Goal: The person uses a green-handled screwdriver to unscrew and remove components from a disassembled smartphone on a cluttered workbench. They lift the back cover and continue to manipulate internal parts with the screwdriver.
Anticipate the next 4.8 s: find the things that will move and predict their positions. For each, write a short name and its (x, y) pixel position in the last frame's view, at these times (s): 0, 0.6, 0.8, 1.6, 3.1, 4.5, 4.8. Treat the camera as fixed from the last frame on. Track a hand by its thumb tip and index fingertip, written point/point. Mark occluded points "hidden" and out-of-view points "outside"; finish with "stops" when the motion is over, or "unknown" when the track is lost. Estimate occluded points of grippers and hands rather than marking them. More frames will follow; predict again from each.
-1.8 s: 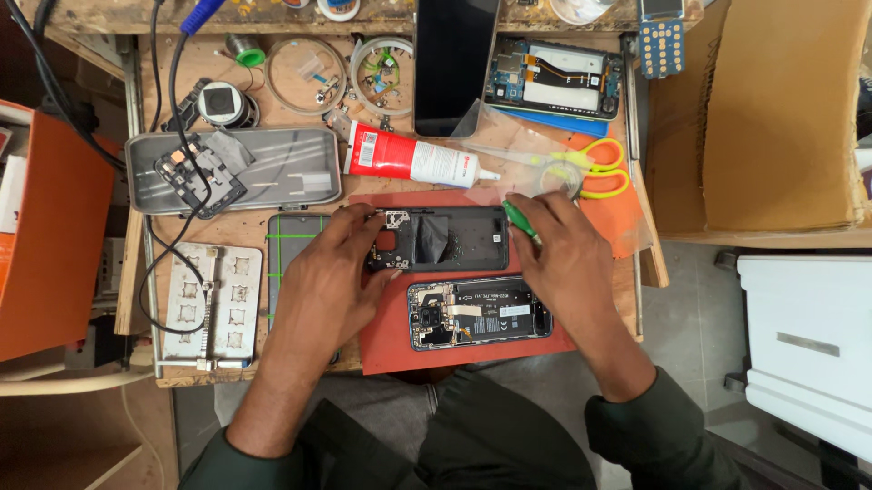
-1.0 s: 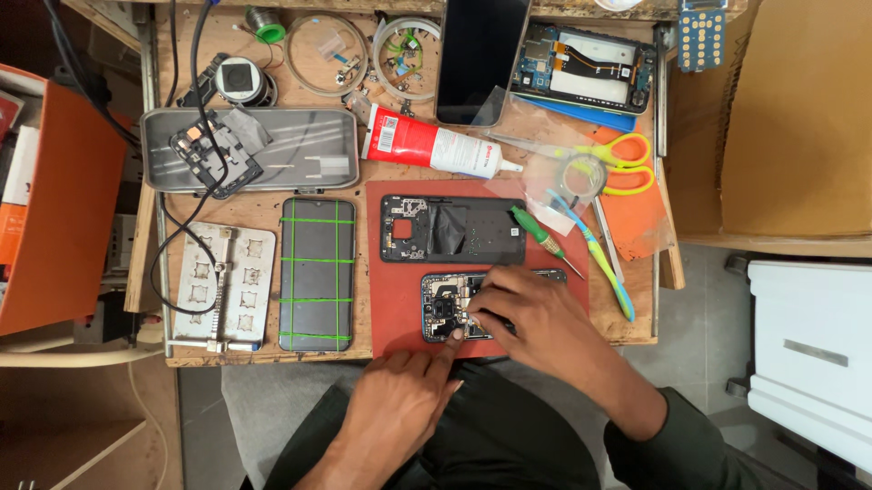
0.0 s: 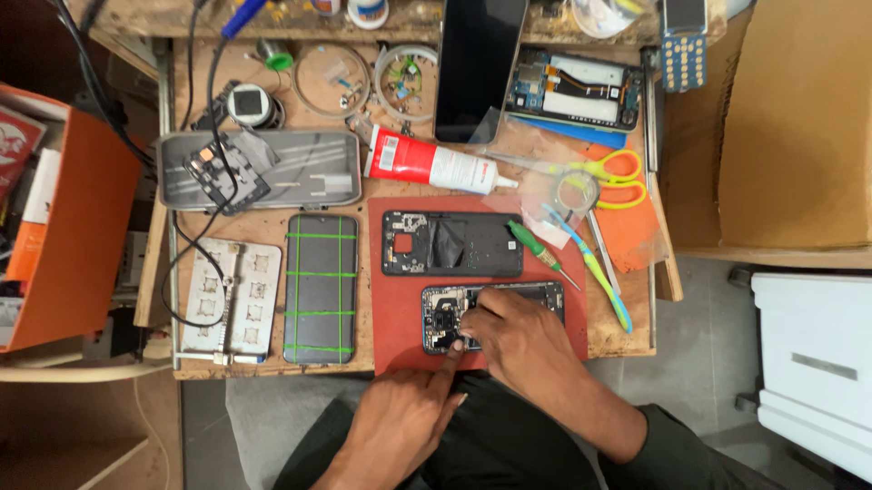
right hand: (478, 333)/(473, 325) (474, 333)/(474, 320) (482, 333)/(480, 313) (480, 361)/(472, 350) (486, 350)/(474, 331) (476, 319)/(471, 311) (482, 335)/(481, 301)

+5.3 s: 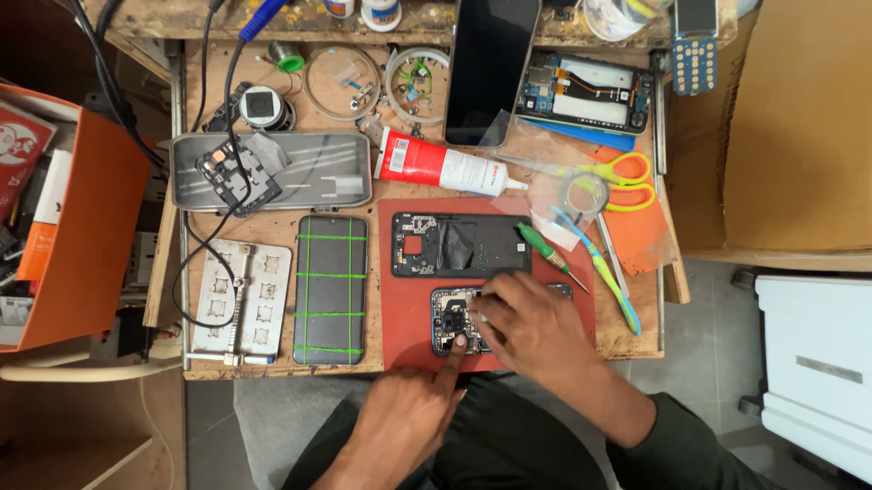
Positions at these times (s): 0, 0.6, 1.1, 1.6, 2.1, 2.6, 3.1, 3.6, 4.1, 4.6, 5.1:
opened smartphone with exposed battery and circuit board: (490, 318) (490, 318) (490, 318) (490, 318) (494, 321) (489, 325) (500, 328) (499, 328) (490, 337) (424, 317) (427, 318)
metal tweezers: (613, 253) (613, 253) (613, 253) (613, 253) (613, 253) (613, 253) (613, 253) (613, 253) (613, 253) (613, 253) (636, 253)
left hand: (460, 396)/(455, 340) (458, 396)/(454, 340) (437, 399)/(452, 340) (436, 397)/(450, 338) (459, 387)/(457, 336) (468, 361)/(472, 330) (474, 366)/(475, 346) (432, 339)/(427, 305) (377, 358)/(401, 284) (350, 299)/(426, 255) (352, 302)/(432, 257)
right hand: (479, 321)/(478, 308) (488, 333)/(483, 317) (482, 339)/(480, 322) (478, 334)/(477, 319) (519, 311)/(516, 299) (502, 341)/(504, 302) (558, 346)/(559, 307) (541, 370)/(534, 308) (506, 397)/(529, 300) (639, 287)/(638, 265) (641, 274)/(655, 272)

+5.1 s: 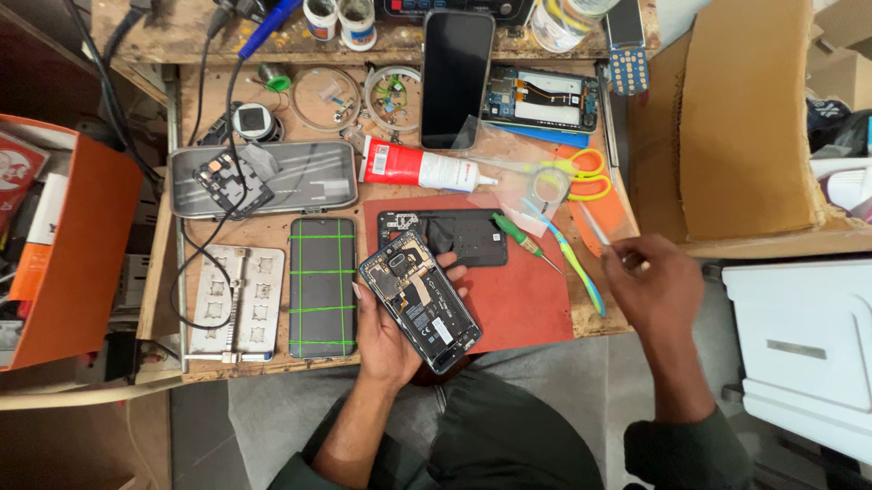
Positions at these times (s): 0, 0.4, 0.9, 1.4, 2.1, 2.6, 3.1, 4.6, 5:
metal tweezers: (601, 234) (495, 311) (442, 313) (443, 313) (439, 326) (435, 320) (429, 323) (434, 329) (437, 329)
left hand: (351, 286)/(421, 245) (352, 284)/(433, 245) (350, 282)/(437, 249) (353, 282)/(438, 249) (354, 284)/(440, 251) (353, 283)/(436, 248) stops
right hand: (607, 251)/(620, 249) (520, 320)/(520, 303) (472, 321)/(463, 306) (480, 324)/(460, 305) (479, 339)/(455, 314) (477, 338)/(450, 316) (465, 341)/(444, 321) (464, 349)/(448, 324) (452, 350)/(445, 320)

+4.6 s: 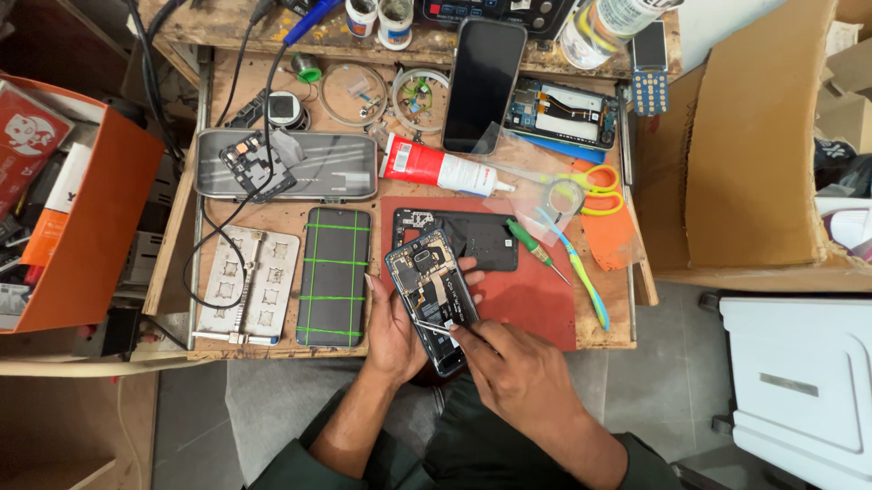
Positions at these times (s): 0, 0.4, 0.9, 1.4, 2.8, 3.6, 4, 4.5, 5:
right hand: (469, 353)/(456, 327) (458, 354)/(454, 323) (464, 335)/(460, 320) (459, 331)/(457, 318) (471, 326)/(448, 312) (473, 327)/(446, 308) (466, 329)/(448, 312) (464, 330)/(448, 317) (468, 334)/(444, 311)

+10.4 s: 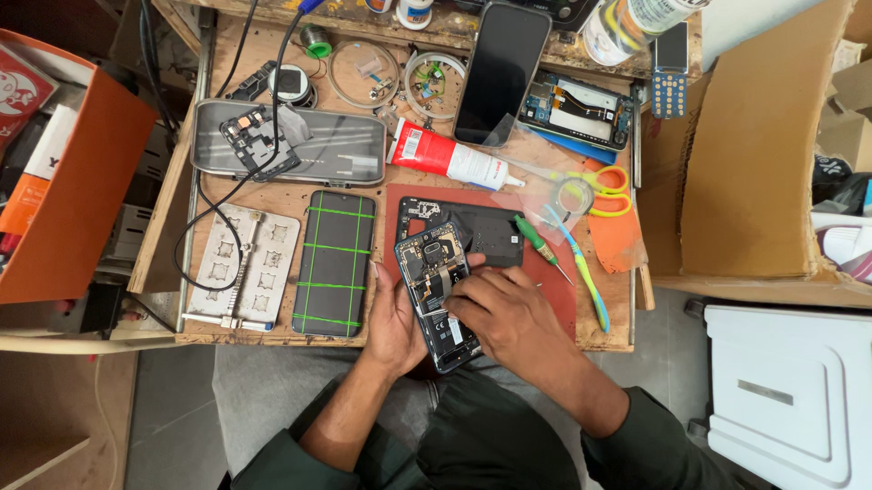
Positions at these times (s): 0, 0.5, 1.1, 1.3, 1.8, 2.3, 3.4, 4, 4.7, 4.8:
right hand: (466, 320)/(448, 303) (465, 328)/(442, 311) (462, 322)/(442, 308) (460, 323)/(441, 306) (457, 326)/(447, 311) (451, 327)/(447, 305) (451, 337)/(449, 309) (464, 326)/(448, 310) stops

